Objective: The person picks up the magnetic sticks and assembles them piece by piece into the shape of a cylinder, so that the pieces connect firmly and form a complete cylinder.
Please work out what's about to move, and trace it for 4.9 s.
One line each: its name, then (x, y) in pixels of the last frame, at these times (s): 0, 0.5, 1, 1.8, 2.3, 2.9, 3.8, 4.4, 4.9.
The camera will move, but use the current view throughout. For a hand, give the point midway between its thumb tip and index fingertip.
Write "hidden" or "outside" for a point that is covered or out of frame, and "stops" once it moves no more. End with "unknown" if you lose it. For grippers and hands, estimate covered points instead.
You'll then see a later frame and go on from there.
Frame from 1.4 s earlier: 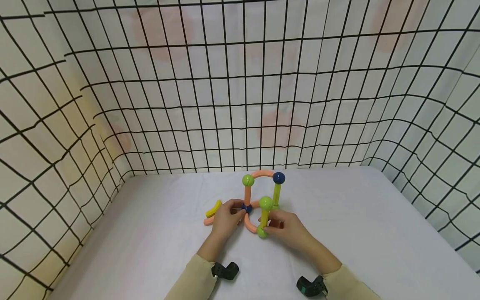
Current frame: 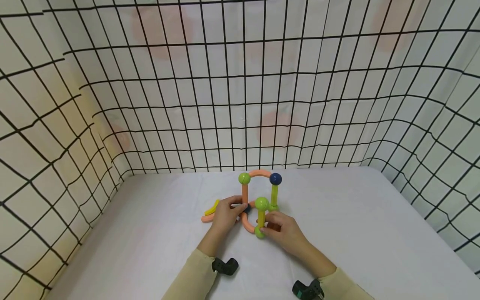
pink curved magnetic stick: (209, 218) (209, 218) (209, 218) (214, 217) (215, 217) (217, 215) (225, 206) (236, 202) (244, 201)
left hand: (250, 200) (246, 202) (222, 206) (213, 220) (214, 219) (216, 213) (219, 202) (231, 193) (240, 190)

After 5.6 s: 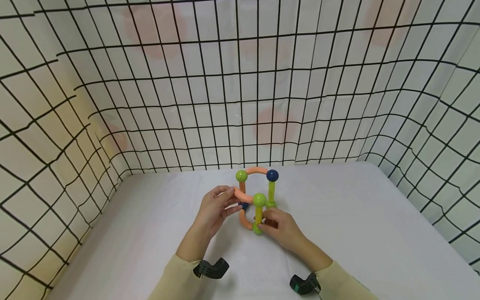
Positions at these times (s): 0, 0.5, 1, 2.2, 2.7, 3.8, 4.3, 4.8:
pink curved magnetic stick: (243, 197) (243, 193) (243, 192) (242, 191) stops
left hand: (238, 189) (242, 184) (242, 182) (241, 184) (235, 191) (260, 224) stops
right hand: (261, 223) (261, 223) (261, 223) (262, 222) (271, 208) (275, 198) stops

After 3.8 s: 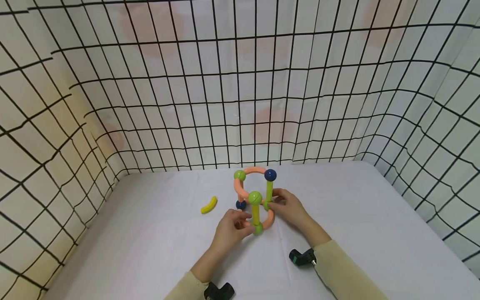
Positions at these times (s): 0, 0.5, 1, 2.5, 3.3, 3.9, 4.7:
pink curved magnetic stick: (240, 190) (239, 189) (240, 186) (244, 173) stops
left hand: (257, 223) (259, 226) (257, 223) (245, 214) (247, 211) (247, 210) (231, 207)
right hand: (272, 197) (270, 199) (272, 200) (275, 211) stops

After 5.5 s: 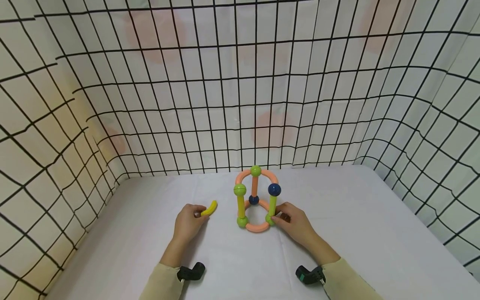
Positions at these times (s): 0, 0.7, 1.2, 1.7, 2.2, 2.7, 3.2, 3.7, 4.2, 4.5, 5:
yellow curved magnetic stick: (210, 209) (213, 209) (212, 208) (214, 203) (216, 201) (219, 201) (230, 203) (245, 206) (255, 206) (256, 203) (252, 199)
left hand: (211, 213) (212, 211) (213, 208) (213, 203) (216, 203) (218, 201) (228, 199) (241, 202) (250, 200) (251, 196) (247, 194)

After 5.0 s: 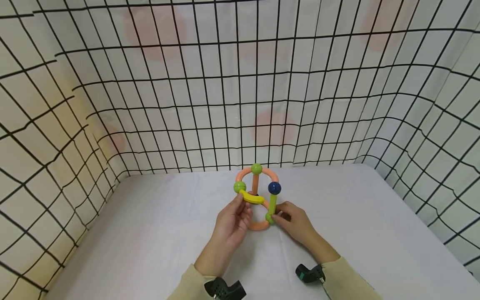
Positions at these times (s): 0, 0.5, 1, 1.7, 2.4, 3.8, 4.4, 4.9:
left hand: (247, 193) (253, 196) (259, 196) (254, 195) (253, 195) (252, 213) (240, 210) (242, 213)
right hand: (275, 214) (275, 214) (274, 214) (274, 211) (269, 217) stops

